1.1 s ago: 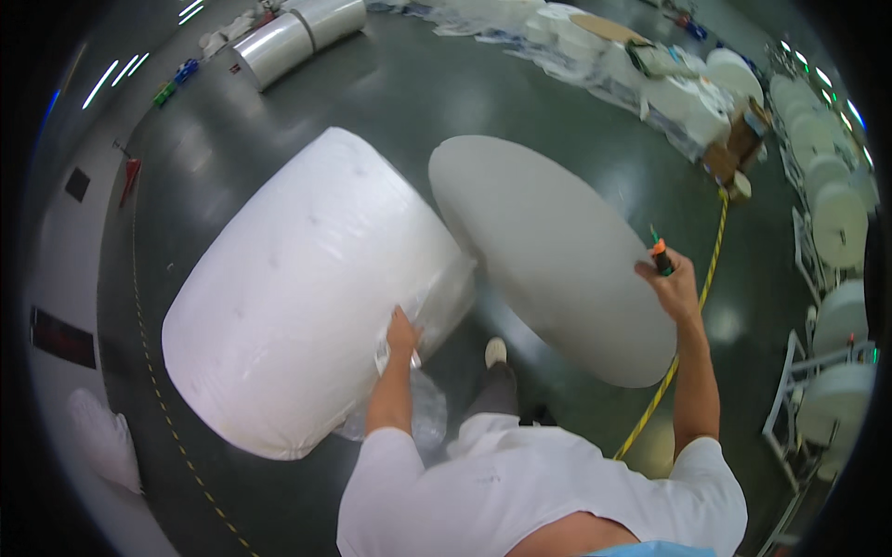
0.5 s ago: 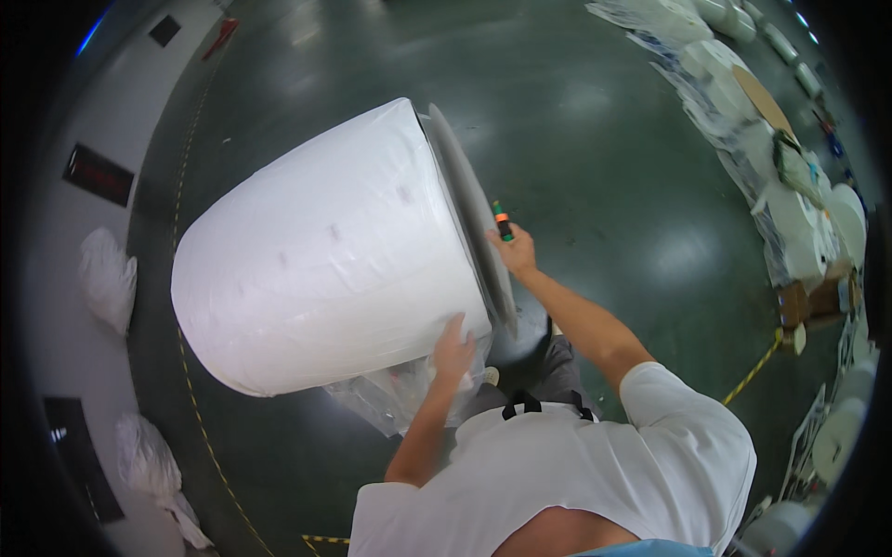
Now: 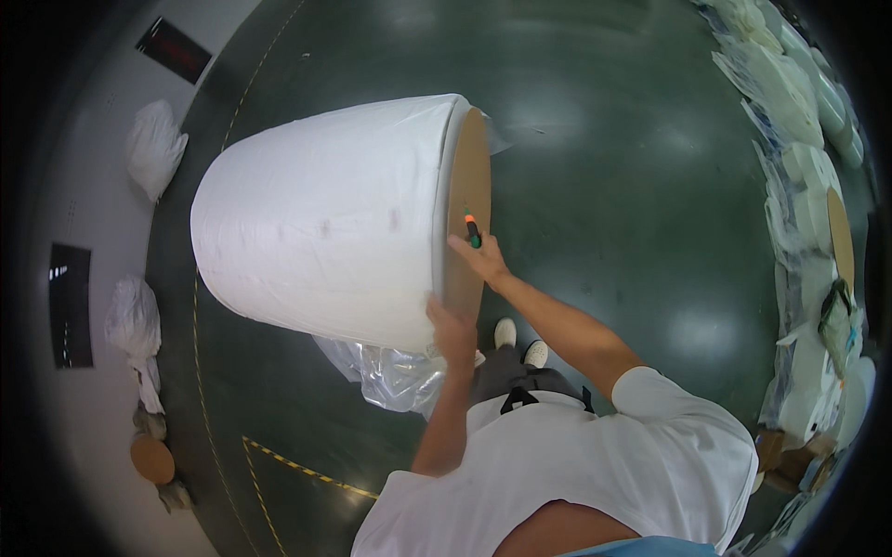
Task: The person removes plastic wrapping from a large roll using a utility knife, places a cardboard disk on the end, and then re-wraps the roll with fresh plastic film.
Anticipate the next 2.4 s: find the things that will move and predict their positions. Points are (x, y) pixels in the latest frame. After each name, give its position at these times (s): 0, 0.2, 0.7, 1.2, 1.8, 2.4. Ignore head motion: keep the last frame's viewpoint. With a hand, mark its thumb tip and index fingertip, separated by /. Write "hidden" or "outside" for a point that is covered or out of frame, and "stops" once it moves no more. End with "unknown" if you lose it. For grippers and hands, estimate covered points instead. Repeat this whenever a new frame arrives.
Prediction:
round cardboard disk with white liner: (467, 216) (466, 204) (493, 167) (550, 136) (532, 55) (539, 88)
orange and green utility knife: (472, 230) (469, 192) (501, 155) (540, 93) (573, 42) (547, 52)
clear plastic wrapping: (418, 244) (418, 244) (418, 244) (418, 244) (443, 234) (450, 212)
white printed label: hidden hidden (466, 327) (559, 177) (490, 200) (494, 198)
left hand: (461, 312)/(432, 294) (461, 305)/(431, 290) (493, 281)/(489, 281) (602, 141)/(588, 141) (444, 197)/(447, 213) (458, 195)/(456, 201)
right hand: (450, 237)/(471, 249) (452, 199)/(470, 212) (472, 175)/(493, 180) (582, 85)/(579, 91) (571, 50)/(570, 52) (551, 55)/(555, 57)

